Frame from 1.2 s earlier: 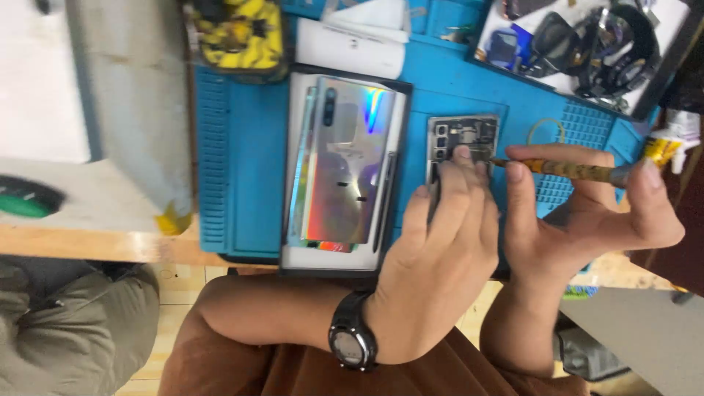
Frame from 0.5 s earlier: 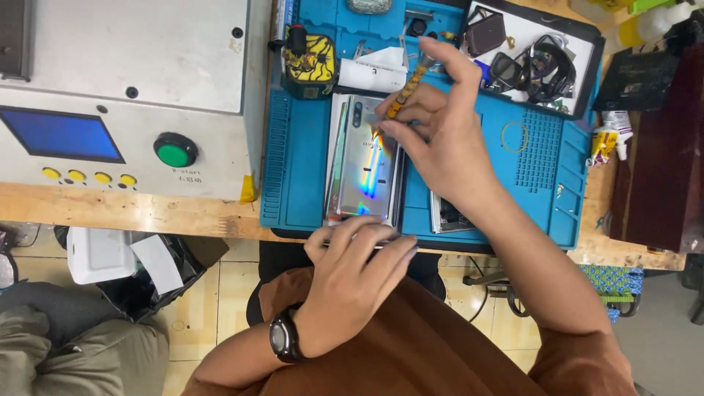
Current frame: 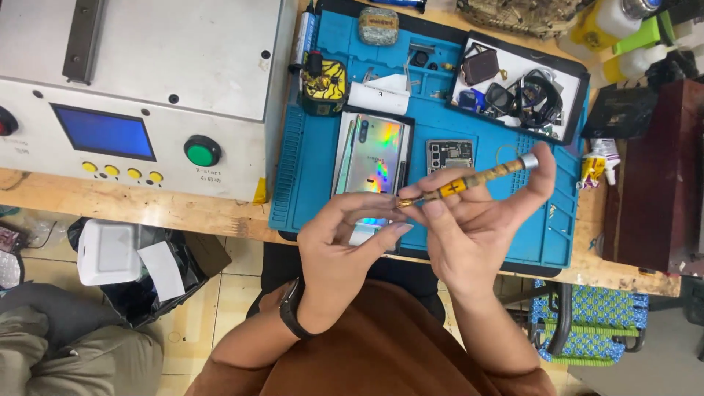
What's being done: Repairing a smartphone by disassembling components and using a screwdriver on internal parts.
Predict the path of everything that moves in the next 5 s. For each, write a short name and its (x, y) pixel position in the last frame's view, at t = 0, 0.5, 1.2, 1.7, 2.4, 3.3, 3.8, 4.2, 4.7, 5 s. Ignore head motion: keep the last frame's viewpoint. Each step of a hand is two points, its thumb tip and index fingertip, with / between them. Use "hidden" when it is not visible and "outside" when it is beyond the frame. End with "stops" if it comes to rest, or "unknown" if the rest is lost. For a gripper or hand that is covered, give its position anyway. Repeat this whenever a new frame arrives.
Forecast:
yellow precision screwdriver: (471, 181) (498, 209) (532, 212) (529, 208) (540, 124) (493, 121) (479, 130) (475, 122) (471, 120) (478, 127)
left hand: (407, 229)/(388, 200) (415, 234)/(412, 226) (447, 220)/(449, 205) (445, 216)/(446, 201) (431, 193)/(455, 171) (438, 178)/(451, 157) (436, 175)/(445, 179) (447, 169)/(452, 153) stops
right hand: (430, 197)/(530, 150) (452, 221)/(580, 182) (487, 219)/(615, 198) (482, 215)/(609, 194) (509, 132)/(582, 104) (471, 139)/(514, 99) (453, 153)/(501, 116) (475, 139)/(496, 106) (462, 137)/(492, 101) (454, 158)/(505, 111)

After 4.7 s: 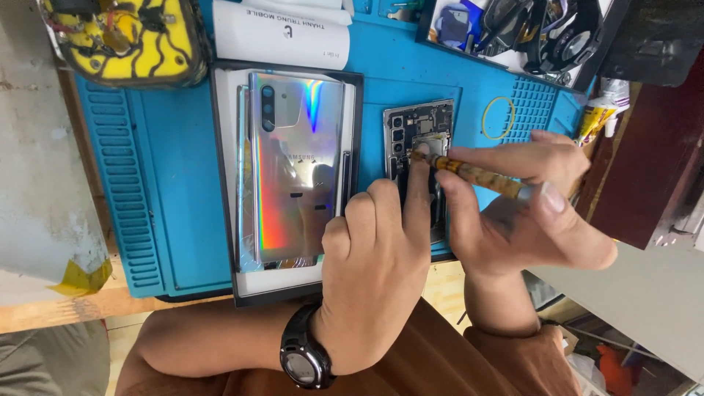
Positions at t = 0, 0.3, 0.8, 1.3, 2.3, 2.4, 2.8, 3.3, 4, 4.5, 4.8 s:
yellow precision screwdriver: (475, 175) (479, 162) (477, 168) (482, 188) (642, 169) (679, 183) (563, 266) (519, 300) (522, 302) (518, 296) (530, 291)
left hand: (404, 202)/(413, 158) (405, 200)/(414, 161) (411, 205)/(413, 161) (419, 217)/(413, 190) (321, 183)/(314, 180) (323, 181)/(318, 182) (411, 353)/(411, 373) (454, 356)/(463, 373) (468, 354)/(455, 374) (459, 351)/(448, 372) (457, 337)/(461, 351)
right hand: (444, 170)/(554, 199) (425, 192)/(555, 168) (457, 185)/(547, 188) (455, 182)/(547, 220) (524, 178)/outside (561, 194)/outside (544, 280)/(615, 249) (493, 319)/(570, 278) (495, 319)/(582, 286) (493, 318)/(579, 275) (485, 302)/(601, 277)

